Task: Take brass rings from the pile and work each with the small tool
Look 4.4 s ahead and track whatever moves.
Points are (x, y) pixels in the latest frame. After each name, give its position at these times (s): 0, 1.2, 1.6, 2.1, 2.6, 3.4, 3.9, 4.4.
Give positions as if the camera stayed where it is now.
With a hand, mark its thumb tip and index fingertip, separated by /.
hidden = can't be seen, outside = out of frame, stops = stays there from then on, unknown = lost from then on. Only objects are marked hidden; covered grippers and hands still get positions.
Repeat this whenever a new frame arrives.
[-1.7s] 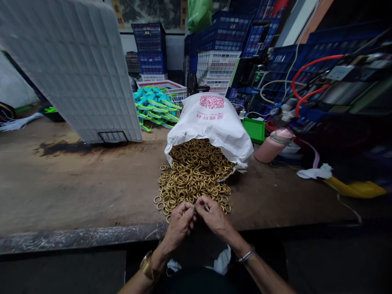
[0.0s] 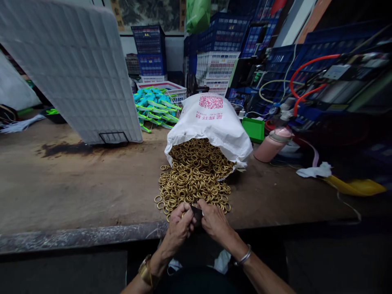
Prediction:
small dark blade tool: (197, 212) (201, 207) (202, 206) (201, 207) (201, 215) (202, 213) (205, 209) (196, 219)
left hand: (194, 209)/(193, 218) (186, 210)/(184, 216) (189, 211)/(184, 214) (190, 213)/(186, 216) (189, 214)/(188, 217) (193, 212)/(193, 213) (192, 211)/(192, 214) (193, 212)/(188, 216)
right hand: (208, 216)/(199, 210) (190, 210)/(191, 212) (193, 211)/(194, 212) (191, 211)/(192, 213) (191, 212)/(193, 219) (192, 211)/(194, 215) (198, 205)/(198, 215) (208, 222)/(198, 216)

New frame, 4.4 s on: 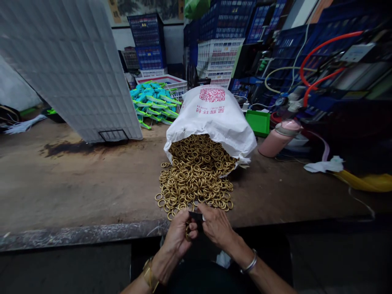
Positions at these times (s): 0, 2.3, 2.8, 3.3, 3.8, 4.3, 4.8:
small dark blade tool: (197, 216) hidden hidden (205, 217) (209, 217) (198, 227) (192, 213)
brass ring: hidden hidden hidden hidden (199, 227) (195, 224) (193, 233)

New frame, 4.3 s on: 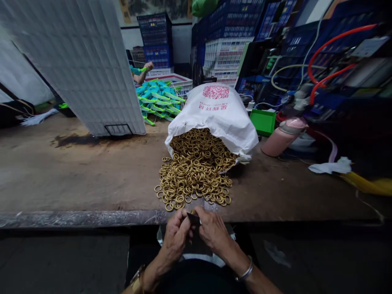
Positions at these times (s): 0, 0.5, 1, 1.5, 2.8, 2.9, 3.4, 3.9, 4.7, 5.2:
small dark blade tool: (195, 219) (189, 205) (191, 201) (207, 200) (196, 205) (195, 202) (188, 196) (205, 196) (199, 201) (192, 209)
brass ring: (190, 213) (188, 222) (179, 224) hidden hidden hidden hidden hidden hidden hidden
brass ring: hidden hidden hidden (191, 207) (192, 217) (193, 218) (176, 229) hidden hidden hidden
brass ring: hidden hidden hidden hidden hidden hidden hidden (188, 199) (188, 207) (186, 206)
left hand: (193, 216)/(190, 224) (187, 217)/(189, 223) (182, 210)/(183, 211) (190, 206)/(190, 210) (192, 217)/(189, 224) (190, 217)/(190, 225) (180, 213)/(184, 213) (186, 201)/(187, 200) (186, 205)/(189, 216) (186, 204)/(185, 213)
right hand: (205, 223)/(195, 218) (197, 209)/(190, 200) (198, 204)/(192, 200) (194, 204)/(197, 210) (205, 213)/(198, 207) (204, 210)/(197, 203) (197, 200)/(190, 195) (191, 197)/(192, 201) (189, 200)/(191, 208) (200, 217)/(191, 209)

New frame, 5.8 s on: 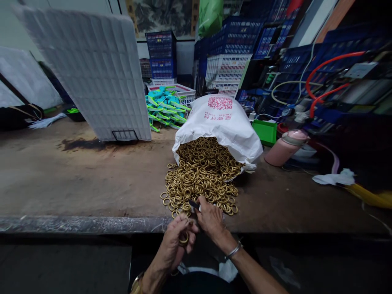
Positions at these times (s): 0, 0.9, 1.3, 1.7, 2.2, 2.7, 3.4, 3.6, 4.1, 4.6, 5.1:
small dark blade tool: (195, 205) (207, 210) (206, 215) (206, 209) (198, 223) (192, 194) (212, 202) (210, 208) (207, 210) (201, 216) (206, 207)
brass ring: hidden hidden hidden hidden hidden hidden (202, 202) (196, 208) (196, 208) (196, 210) hidden
left hand: (188, 218)/(190, 222) (196, 215)/(194, 224) (197, 217)/(196, 227) (194, 216)/(195, 226) (194, 219)/(192, 229) (187, 216)/(190, 224) (189, 208)/(190, 207) (193, 208)/(193, 210) (197, 211)/(197, 219) (197, 210)/(194, 217) (193, 215)/(194, 223)
right hand: (201, 209)/(199, 205) (198, 211)/(199, 216) (197, 211)/(200, 220) (200, 210)/(198, 219) (207, 228)/(199, 223) (200, 199)/(196, 193) (203, 201)/(203, 206) (200, 207)/(200, 212) (196, 207)/(200, 215) (205, 220)/(199, 218) (210, 212)/(205, 208)

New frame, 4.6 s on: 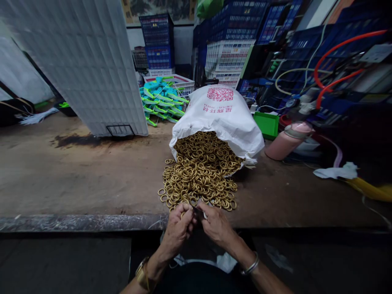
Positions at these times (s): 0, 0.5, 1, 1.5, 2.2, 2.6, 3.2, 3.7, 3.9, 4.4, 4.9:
small dark blade tool: (199, 212) (205, 203) (194, 199) (204, 204) (201, 212) (196, 217) (195, 211) (193, 202) (194, 203) (211, 209) (205, 217)
brass ring: hidden hidden hidden (190, 209) (191, 212) (190, 212) (189, 220) hidden hidden hidden hidden
bunch of brass rings: hidden (185, 233) (180, 229) (177, 221) hidden hidden (177, 230) (178, 236) (177, 234) (178, 221) hidden
left hand: (195, 208)/(192, 214) (190, 214)/(191, 221) (182, 210)/(187, 216) (191, 210)/(190, 212) (191, 214)/(191, 220) (191, 213)/(188, 220) (190, 222)/(188, 230) (180, 216)/(184, 218) (179, 214)/(182, 221) (190, 214)/(189, 206) (189, 209)/(186, 209)
right hand: (203, 216)/(197, 215) (209, 208)/(203, 204) (198, 203)/(196, 201) (192, 206)/(193, 211) (191, 207)/(193, 216) (201, 222)/(194, 219) (205, 218)/(197, 213) (202, 205)/(198, 201) (204, 205)/(199, 202) (198, 208)/(202, 211) (194, 213)/(196, 214)

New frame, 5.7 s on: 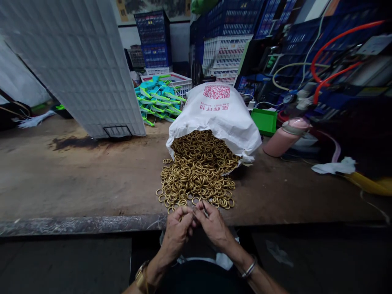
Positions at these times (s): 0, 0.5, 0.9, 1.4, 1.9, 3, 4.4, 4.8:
small dark blade tool: (205, 211) (209, 205) (208, 205) (197, 218) (195, 207) (204, 205) (194, 218) (198, 205)
brass ring: hidden hidden hidden hidden hidden (190, 214) (189, 213) (193, 222)
bunch of brass rings: hidden (188, 232) (186, 233) (184, 235) (182, 237) (177, 222) hidden hidden
left hand: (194, 212)/(192, 215) (195, 210)/(197, 220) (194, 212)/(195, 222) (193, 212)/(190, 219) (185, 215)/(189, 223) (190, 213)/(190, 216) (190, 213)/(187, 219) (189, 222)/(189, 229)
right hand: (193, 208)/(196, 215) (198, 205)/(199, 216) (199, 205)/(199, 214) (207, 226)/(196, 217) (205, 212)/(198, 204) (193, 209)/(197, 216) (204, 225)/(192, 217) (206, 212)/(198, 206)

